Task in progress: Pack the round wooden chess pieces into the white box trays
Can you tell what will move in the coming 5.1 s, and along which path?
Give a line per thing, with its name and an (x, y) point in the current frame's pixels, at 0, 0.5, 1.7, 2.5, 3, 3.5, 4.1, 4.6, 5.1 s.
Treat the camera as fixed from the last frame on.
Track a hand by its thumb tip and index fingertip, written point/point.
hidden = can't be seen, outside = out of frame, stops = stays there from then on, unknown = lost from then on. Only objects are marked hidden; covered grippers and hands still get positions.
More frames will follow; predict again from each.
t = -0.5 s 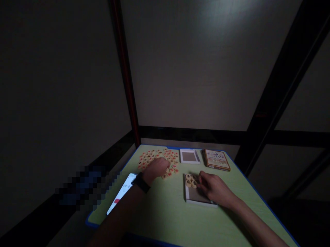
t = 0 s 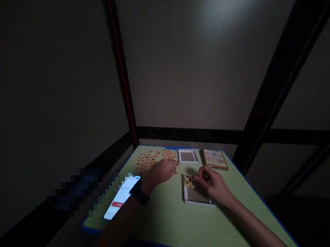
round wooden chess piece with black character: (175, 169) (194, 183) (202, 183) (190, 189) (188, 192) (188, 192) (187, 191) stops
left hand: (174, 172)/(177, 168) (193, 188)/(196, 184) (188, 190)/(191, 193) (180, 187)/(181, 187) (181, 187)/(181, 192) (182, 188)/(182, 193) (187, 196)/(181, 197) (193, 197)/(180, 197) (188, 195)/(181, 196)
right hand: (195, 178)/(199, 178) (196, 191)/(194, 179) (201, 190)/(196, 185) (193, 195)/(188, 190) (190, 197)/(188, 190) (189, 194)/(187, 193) (190, 186)/(191, 191) (191, 196)/(193, 197) (192, 194)/(193, 197)

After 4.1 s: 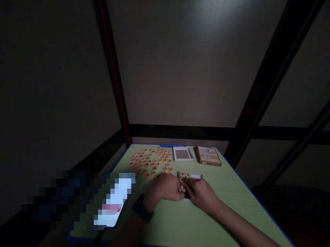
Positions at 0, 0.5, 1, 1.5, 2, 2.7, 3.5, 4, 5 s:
left hand: (183, 194)/(177, 195) (189, 195)/(176, 195) (184, 193)/(177, 194) (188, 194)/(176, 196) (184, 193)/(178, 190) (182, 191)/(173, 188) (175, 188)/(174, 189) (175, 187)/(176, 186) (176, 187)/(176, 186)
right hand: (186, 184)/(187, 188) (187, 194)/(189, 194) (187, 192)/(188, 194) (188, 193)/(191, 194) (196, 188)/(197, 189) (194, 186)/(195, 187) (177, 167)/(174, 170) (161, 165)/(158, 166) (162, 167)/(159, 168)

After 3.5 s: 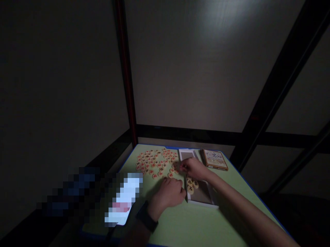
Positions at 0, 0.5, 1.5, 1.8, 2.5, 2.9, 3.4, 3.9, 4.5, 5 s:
round wooden chess piece with black character: hidden hidden hidden hidden hidden hidden (168, 158) (183, 163) (198, 167) (198, 170)
left hand: (182, 190)/(180, 191) (182, 189)/(182, 188) (183, 189)/(182, 189) (184, 189)/(183, 189) (184, 190)/(183, 188) (183, 189)/(183, 189) (183, 189)/(183, 189) (177, 169)/(181, 170) (192, 163)/(190, 167) (191, 165)/(187, 163)
right hand: (184, 169)/(181, 172) (167, 166)/(164, 167) (168, 169)/(165, 169) (170, 164)/(164, 163) (177, 161)/(173, 160) (175, 162)/(171, 164) (173, 163)/(170, 163) (184, 166)/(181, 162) (198, 170)/(196, 166) (198, 174)/(195, 170)

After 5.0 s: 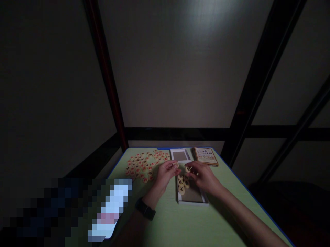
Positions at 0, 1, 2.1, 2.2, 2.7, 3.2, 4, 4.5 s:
round wooden chess piece with black character: (188, 169) (187, 185) (188, 188) (187, 190) stops
left hand: (180, 165)/(178, 162) (183, 168)/(179, 166) (176, 170)/(177, 175) (176, 173)/(177, 177) (178, 176)/(177, 180) (183, 186)/(181, 185) (182, 194)/(181, 185) (172, 177)/(171, 176)
right hand: (188, 173)/(185, 169) (192, 192)/(186, 186) (194, 192)/(191, 192) (195, 193)/(191, 194) (194, 194)/(185, 189) (191, 192)/(186, 188) (189, 193)/(187, 188) (195, 195)/(192, 189)

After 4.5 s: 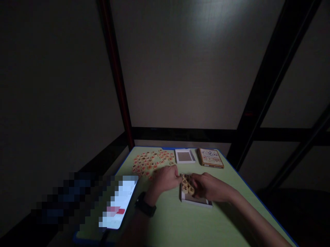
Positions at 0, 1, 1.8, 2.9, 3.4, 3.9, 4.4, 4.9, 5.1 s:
right hand: (199, 195)/(196, 189) (200, 187)/(198, 184) (199, 186)/(198, 183) (198, 184)/(198, 183) (197, 183)/(197, 182) (198, 183)/(197, 183) (197, 182)/(197, 182) (200, 175)/(198, 178) (199, 175)/(198, 179)

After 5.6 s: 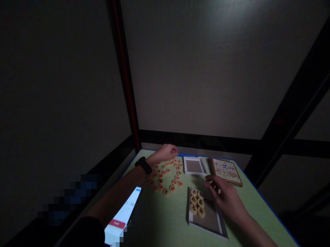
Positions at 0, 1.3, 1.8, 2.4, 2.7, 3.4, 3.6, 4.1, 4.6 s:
round wooden chess piece with black character: (175, 152) (199, 189) (199, 188) (207, 182) (202, 184) (202, 186) (203, 186) (206, 188) (210, 190)
round wooden chess piece: hidden hidden hidden (189, 172) (192, 175) (199, 183) stops
left hand: (176, 154)/(177, 154) (154, 170)/(161, 169) (159, 166)/(161, 169) (199, 179)/(195, 170) (201, 181)/(198, 181) (205, 185)/(200, 181) (203, 185)/(200, 180) (203, 185)/(200, 179) (200, 180)/(201, 178)
right hand: (206, 185)/(204, 181) (197, 192)/(195, 186) (195, 193)/(197, 187) (204, 184)/(202, 178) (200, 188)/(198, 181) (200, 188)/(196, 179) (201, 187)/(196, 177) (201, 187)/(196, 178) (198, 183)/(198, 176)

